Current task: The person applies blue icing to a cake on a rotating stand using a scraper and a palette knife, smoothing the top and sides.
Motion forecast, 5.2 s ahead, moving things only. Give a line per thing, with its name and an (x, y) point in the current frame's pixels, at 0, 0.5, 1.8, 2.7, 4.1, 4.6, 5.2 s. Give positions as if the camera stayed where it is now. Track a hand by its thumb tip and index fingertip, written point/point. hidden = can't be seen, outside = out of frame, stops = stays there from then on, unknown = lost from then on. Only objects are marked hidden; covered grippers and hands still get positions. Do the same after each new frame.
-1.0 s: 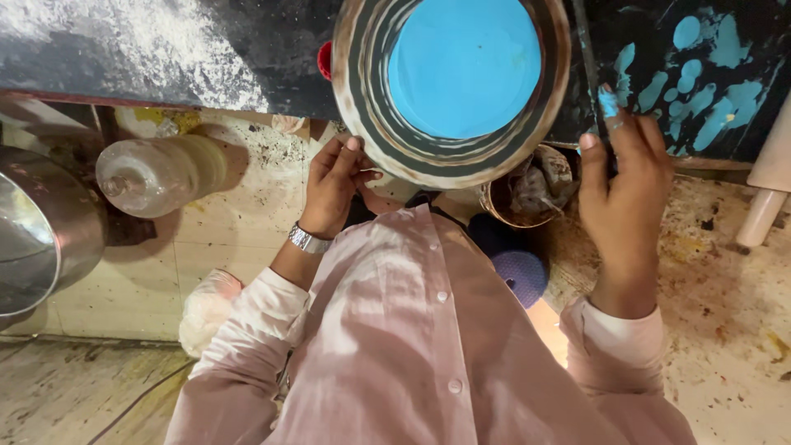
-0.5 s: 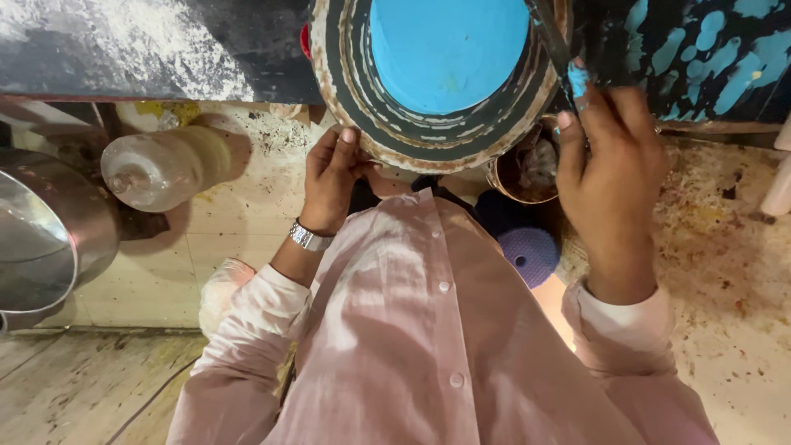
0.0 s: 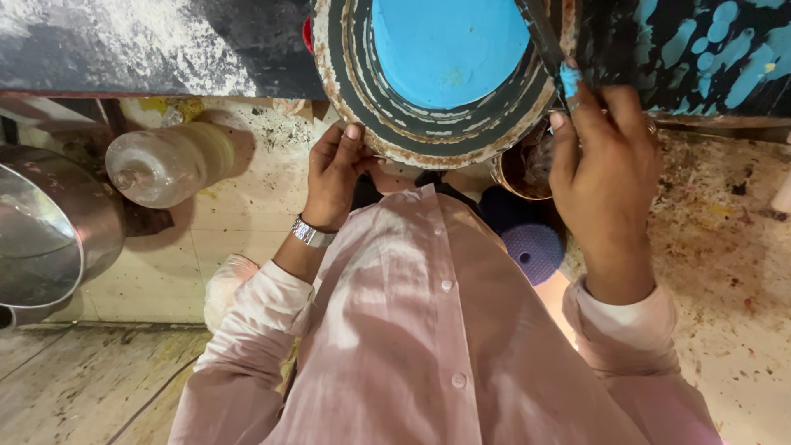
round rotating cake stand: (445, 59) (443, 61) (442, 51) (474, 18) (437, 14) (410, 4) outside
blue iced cake: (450, 37) (447, 40) (445, 24) outside outside outside outside
long palette knife with yellow-green handle: (550, 56) (520, 66) (391, 161) (630, 100) (688, 184) (664, 136) (572, 15)
left hand: (352, 128)/(366, 133) (354, 129)/(367, 135) (335, 122)/(339, 113) (469, 210)/(460, 188) (335, 104)/(352, 117) (341, 114)/(351, 126) (330, 168)/(342, 161)
right hand: (564, 120)/(573, 89) (537, 131)/(541, 95) (459, 218)/(461, 189) (750, 45)/(772, 22) (635, 202)/(631, 200) (605, 173)/(622, 172) (534, 74)/(579, 23)

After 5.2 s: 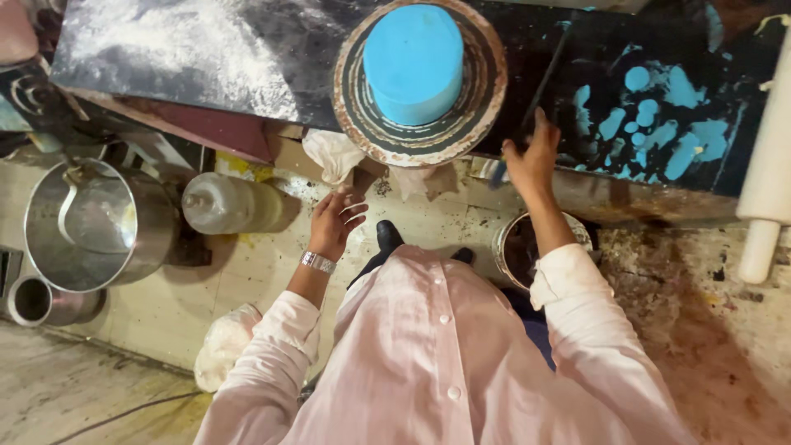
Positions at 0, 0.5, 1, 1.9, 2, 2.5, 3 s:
long palette knife with yellow-green handle: (533, 105) (533, 69) (528, 86) (550, 206) (556, 165) (529, 245) (501, 330)
left hand: (342, 192)/(352, 191) (312, 287)/(301, 294) (269, 257)/(271, 259) (321, 226)/(319, 227) (325, 226)/(321, 227) (329, 237)/(324, 238) (322, 198)/(318, 196)
right hand: (508, 144)/(540, 111) (502, 153)/(517, 129) (482, 145)/(519, 123) (529, 235)/(534, 235) (545, 202)/(544, 207) (510, 284)/(516, 294) (497, 316)/(496, 324)

